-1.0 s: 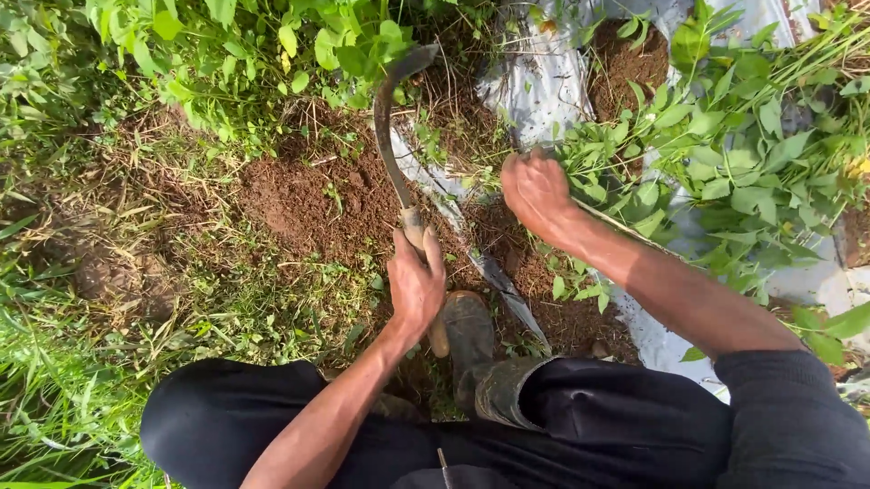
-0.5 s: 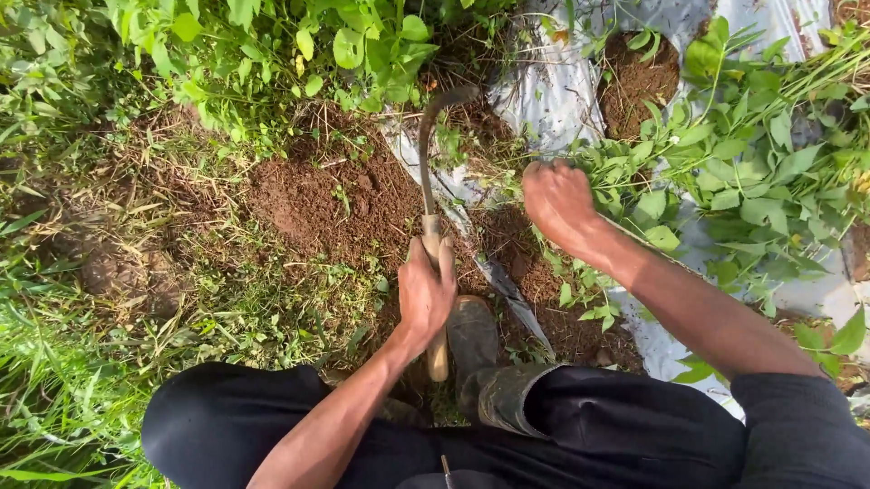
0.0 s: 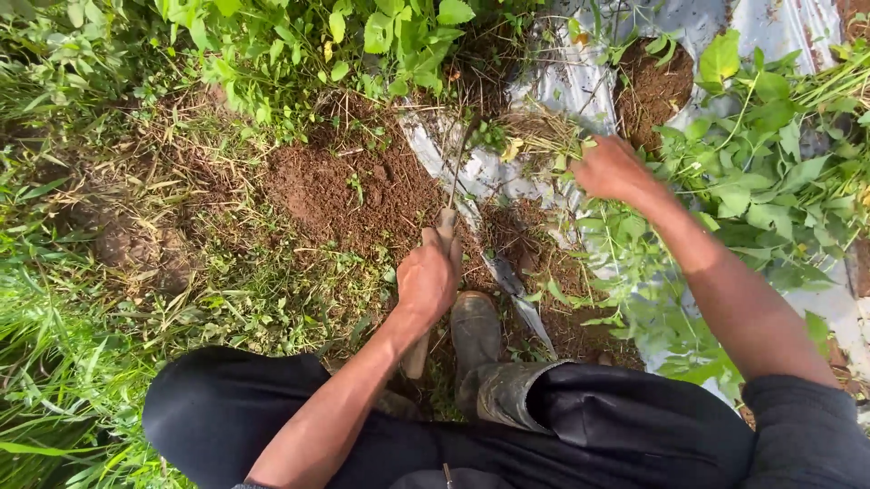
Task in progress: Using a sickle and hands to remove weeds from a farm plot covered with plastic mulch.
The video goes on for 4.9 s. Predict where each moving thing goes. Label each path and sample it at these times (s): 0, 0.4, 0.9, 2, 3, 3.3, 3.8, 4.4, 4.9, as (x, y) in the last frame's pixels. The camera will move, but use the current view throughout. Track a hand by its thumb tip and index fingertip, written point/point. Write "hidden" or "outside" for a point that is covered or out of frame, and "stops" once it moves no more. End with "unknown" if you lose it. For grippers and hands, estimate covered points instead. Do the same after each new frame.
curved sickle with wooden handle: (446, 224) (425, 263) (467, 237) (489, 231) (489, 239) (485, 233) (463, 214) (450, 189) (448, 197)
bunch of leafy weeds with roots: (623, 224) (630, 215) (609, 225) (609, 233) (625, 232) (631, 208) (725, 197) (814, 187) (846, 216)
left hand: (451, 233)/(444, 244) (437, 283)/(431, 299) (476, 247)/(477, 259) (501, 242)/(504, 260) (504, 251)/(502, 270) (497, 248)/(501, 268) (482, 232)/(486, 240) (473, 201)/(479, 219) (474, 212)/(475, 226)
right hand: (577, 166)/(590, 187) (594, 144)/(602, 154) (591, 148)/(600, 158) (583, 162)/(585, 175) (598, 160)/(607, 162) (594, 126)/(606, 157) unknown

